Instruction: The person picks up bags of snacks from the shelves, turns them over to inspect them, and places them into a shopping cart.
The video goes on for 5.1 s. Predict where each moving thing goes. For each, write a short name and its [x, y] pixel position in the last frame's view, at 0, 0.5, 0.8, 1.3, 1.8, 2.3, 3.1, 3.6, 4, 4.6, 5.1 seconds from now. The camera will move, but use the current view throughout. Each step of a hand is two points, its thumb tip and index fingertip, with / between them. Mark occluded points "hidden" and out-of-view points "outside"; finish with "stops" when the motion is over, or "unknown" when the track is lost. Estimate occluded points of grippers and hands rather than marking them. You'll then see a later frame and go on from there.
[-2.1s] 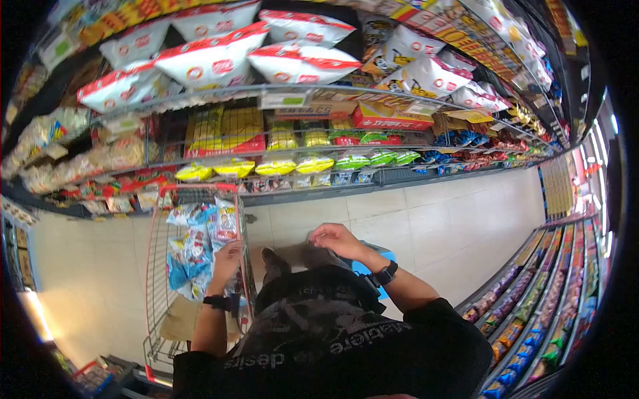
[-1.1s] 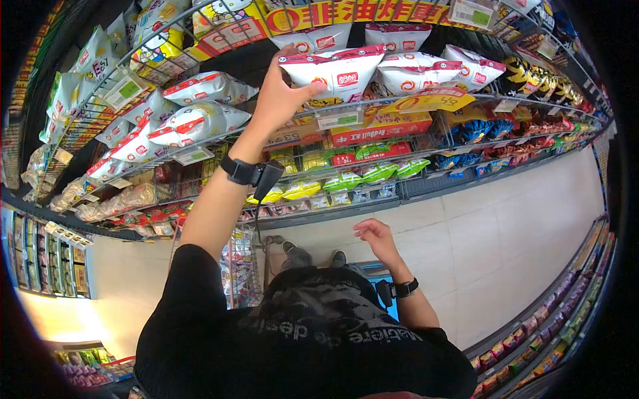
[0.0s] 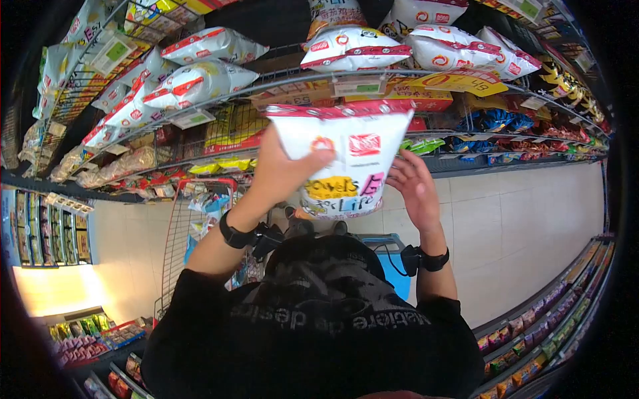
white snack bag with maroon trim: [339, 160] [380, 194] [375, 199] [362, 173] [320, 183] [253, 207] [198, 219] [210, 223] [197, 219] [202, 226] [202, 226]
white snack bag with red trim: [200, 85] [200, 85] [200, 85] [200, 85] [200, 85] [200, 85] [200, 85] [206, 75] [225, 91] [254, 226] [242, 239]
left hand: [330, 153]/[313, 124] [370, 201]/[379, 162] [371, 205]/[382, 161] [348, 188]/[349, 143] [291, 160]/[307, 159] [217, 196]/[242, 192] [193, 231]/[180, 224] [208, 243]/[200, 236] [206, 229]/[200, 218] [179, 238]/[183, 224] [218, 254]/[227, 216]
right hand: [416, 184]/[400, 150] [410, 165]/[371, 157] [399, 169]/[366, 165] [390, 166]/[376, 159] [345, 192]/[345, 166] [260, 219]/[254, 197] [206, 127]/[203, 95] [200, 80]/[203, 61] [251, 95]/[266, 53] [284, 197]/[284, 176] [280, 197]/[268, 193]

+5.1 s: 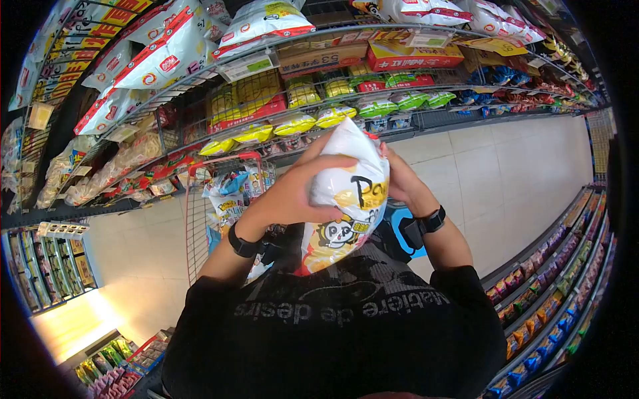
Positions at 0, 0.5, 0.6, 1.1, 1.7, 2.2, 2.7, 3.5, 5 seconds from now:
white snack bag with red trim: [344, 197] [309, 174] [304, 177] [290, 183] [220, 204] [252, 202] stops
white snack bag with red trim: [264, 27] [264, 27] [264, 27] [264, 27] [264, 27] [264, 27] [264, 27] [289, 14] [422, 203]
left hand: [338, 217]/[355, 164] [277, 164]/[283, 148] [269, 163]/[293, 160] [246, 185]/[269, 163] [207, 204]/[199, 203] [245, 213]/[237, 206] [262, 204]/[263, 197] [265, 202]/[266, 195] [452, 208]/[463, 184]
right hand: [381, 142]/[353, 143] [334, 180]/[335, 144] [325, 188]/[326, 144] [308, 196]/[302, 151] [295, 194]/[287, 184] [299, 178]/[292, 167] [283, 24]/[290, 4] outside [436, 161]/[425, 154]

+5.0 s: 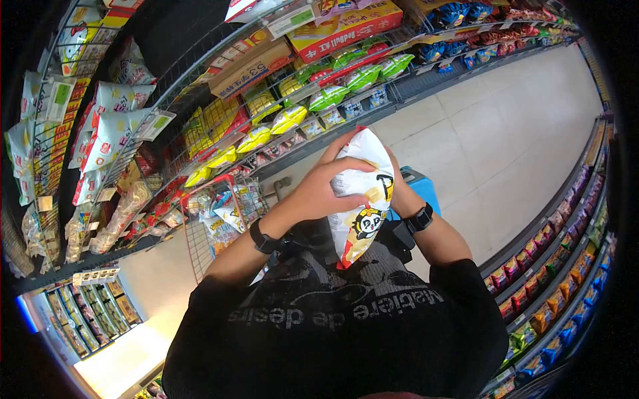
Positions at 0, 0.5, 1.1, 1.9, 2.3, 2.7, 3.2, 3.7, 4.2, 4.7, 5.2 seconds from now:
white snack bag with red trim: [362, 195] [334, 172] [305, 187] [199, 228] [200, 263] [201, 262] hidden hidden hidden hidden hidden
white snack bag with maroon trim: outside outside outside outside outside outside outside outside outside outside [223, 2]
left hand: [363, 203]/[372, 171] [311, 166]/[304, 140] [275, 169]/[297, 163] [195, 227]/[195, 228] [197, 260]/[199, 267] [203, 260]/[204, 270] [207, 215]/[203, 210] [244, 154]/[250, 143] [243, 20]/outside [229, 4]/outside [156, 27]/[154, 9]
right hand: [369, 143]/[352, 138] [357, 155]/[348, 146] [325, 180]/[317, 148] [285, 180]/[279, 177] [262, 178]/[257, 175] [240, 175]/[233, 171] [238, 169]/[235, 167] [278, 163]/[275, 159] [348, 136]/[344, 130] [377, 128]/[373, 123] [371, 131]/[365, 126]

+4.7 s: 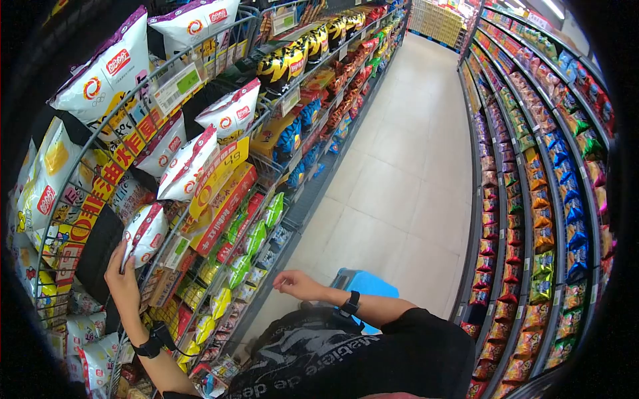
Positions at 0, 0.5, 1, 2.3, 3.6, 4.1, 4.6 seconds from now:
white snack bag with maroon trim: [144, 235] [126, 261] [155, 359] outside [222, 395] [214, 396] outside
left hand: [130, 258]/[123, 241] [100, 301]/[90, 286] outside/[121, 396] outside outside/[187, 397] outside outside
right hand: [279, 288]/[274, 286] [276, 294]/[270, 292] [259, 335]/[253, 334] outside outside/[200, 398] outside/[205, 392] outside/[225, 398]

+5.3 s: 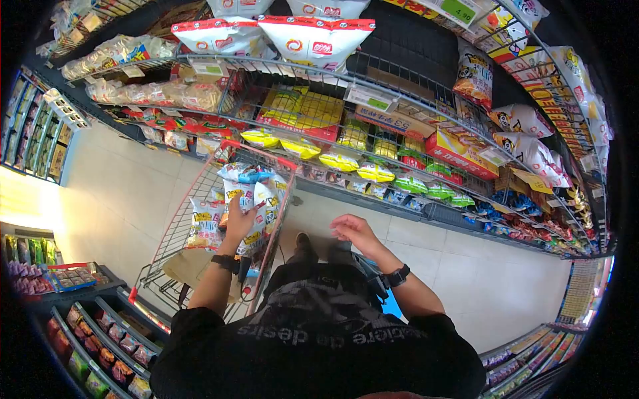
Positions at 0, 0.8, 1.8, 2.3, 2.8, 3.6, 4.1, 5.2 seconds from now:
white snack bag with red trim: [316, 42] [340, 48] [481, 203] [403, 219] [311, 235] [294, 191] [255, 228] [223, 201]
left hand: [255, 209]/[239, 192] [358, 44]/[355, 23] [473, 180]/[456, 143] [406, 193]/[397, 157] [286, 181]/[304, 165] [284, 213]/[272, 173] [241, 194]/[274, 191] [224, 207]/[219, 199]
right hand: [338, 227]/[334, 225] [395, 213]/[390, 209] [418, 197]/[397, 192] [392, 195]/[365, 198] [350, 202]/[318, 205] [320, 191]/[327, 170] [287, 223]/[282, 197] [264, 214]/[251, 189]

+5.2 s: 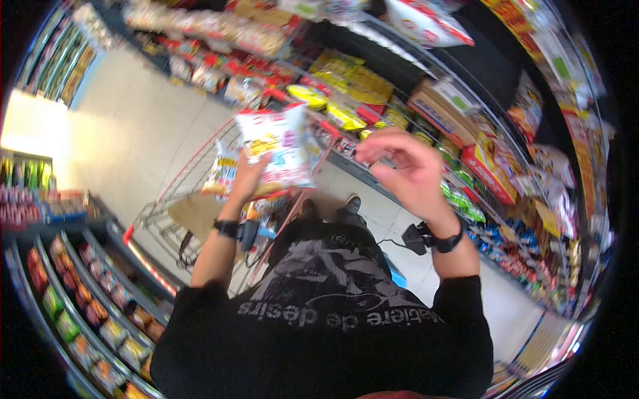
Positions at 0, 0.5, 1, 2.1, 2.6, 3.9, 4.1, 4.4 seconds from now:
white snack bag with red trim: [275, 150] [260, 161] [248, 177] [310, 202] stops
white snack bag with maroon trim: [552, 195] [552, 195] [552, 195] [552, 195] [552, 195] [551, 194] [498, 185] [453, 205]
left hand: [269, 156]/[263, 146] [243, 182]/[230, 154] [247, 194]/[229, 171] [368, 179]/[372, 154] [552, 221]/[563, 213] [570, 208]/[576, 179] [523, 171]/[513, 143] [455, 166]/[455, 146]
right hand: [373, 176]/[367, 145] [553, 344]/[566, 341] unknown

